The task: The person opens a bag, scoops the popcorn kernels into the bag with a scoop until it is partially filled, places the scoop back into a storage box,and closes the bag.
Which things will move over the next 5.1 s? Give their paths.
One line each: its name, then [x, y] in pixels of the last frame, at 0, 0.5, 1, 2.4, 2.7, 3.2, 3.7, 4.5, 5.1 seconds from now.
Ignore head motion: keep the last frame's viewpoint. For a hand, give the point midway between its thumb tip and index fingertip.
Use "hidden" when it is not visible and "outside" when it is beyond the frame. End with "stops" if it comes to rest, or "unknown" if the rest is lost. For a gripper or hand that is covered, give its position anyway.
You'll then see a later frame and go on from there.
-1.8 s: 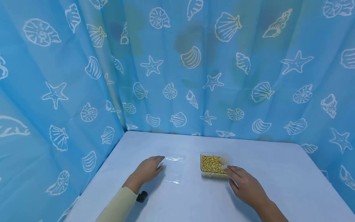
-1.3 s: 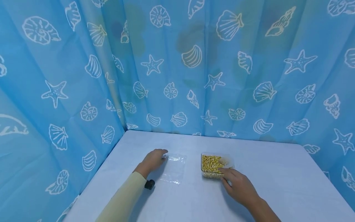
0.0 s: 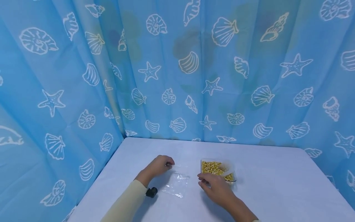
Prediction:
clear plastic zip bag: [177, 183] [182, 190] [183, 195] [180, 199] [182, 192] [189, 186] [196, 190] [191, 193] [192, 192]
left hand: [176, 164] [179, 170] [182, 173] [181, 174] [180, 177] [188, 181] [197, 183] [192, 186] [194, 188]
right hand: [200, 176] [195, 171] [194, 176] [194, 188] [195, 183] [196, 180] [196, 185] [194, 191] [194, 187]

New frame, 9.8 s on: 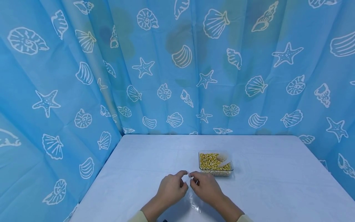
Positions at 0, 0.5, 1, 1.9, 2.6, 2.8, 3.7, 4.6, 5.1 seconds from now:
clear plastic zip bag: [192, 193] [192, 193] [189, 193] [190, 186] [190, 182] [189, 183] [186, 181] [185, 178] [182, 170]
left hand: [189, 176] [190, 174] [187, 174] [190, 173] [196, 175] [195, 175] [192, 171] [190, 169] [184, 163]
right hand: [192, 176] [193, 178] [194, 176] [199, 171] [195, 170] [195, 170] [193, 167] [197, 165] [216, 156]

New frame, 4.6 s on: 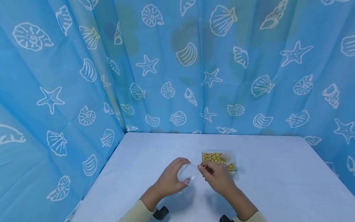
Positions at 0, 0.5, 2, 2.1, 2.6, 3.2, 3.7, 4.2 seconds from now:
clear plastic zip bag: [188, 177] [185, 169] [191, 170] [191, 170] [192, 172] [193, 171] [193, 170] [191, 168]
left hand: [193, 169] [187, 162] [194, 164] [194, 164] [195, 165] [198, 165] [197, 163] [197, 162]
right hand: [200, 165] [220, 156] [242, 144] [242, 144] [242, 144] [243, 149] [244, 152] [245, 148]

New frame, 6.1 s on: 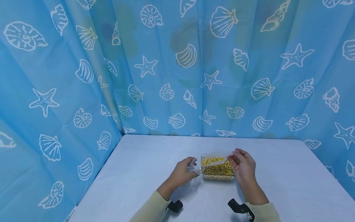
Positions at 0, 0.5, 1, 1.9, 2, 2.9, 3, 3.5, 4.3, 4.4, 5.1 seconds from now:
clear plastic zip bag: [193, 175] [192, 177] [191, 178] [191, 179] [191, 179] [192, 180] [192, 180] [192, 178] [189, 169] [191, 170] [193, 172]
translucent plastic scoop: [215, 158] [214, 160] [214, 160] [211, 161] [211, 161] [213, 158] [214, 157] [231, 157] [231, 158] [231, 158] [226, 160]
right hand: [235, 147] [235, 148] [234, 147] [232, 147] [233, 146] [233, 144] [235, 143] [250, 143] [249, 145] [249, 145] [243, 149]

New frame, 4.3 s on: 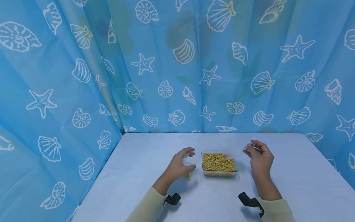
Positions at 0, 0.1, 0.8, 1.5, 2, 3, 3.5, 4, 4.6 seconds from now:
translucent plastic scoop: [232, 154] [232, 154] [226, 156] [223, 157] [221, 157] [220, 150] [217, 154] stops
left hand: [198, 155] [201, 156] [202, 157] [202, 156] [202, 157] [204, 158] stops
right hand: [250, 140] [250, 141] [243, 145] [242, 149] [244, 149] [244, 142] [239, 143] stops

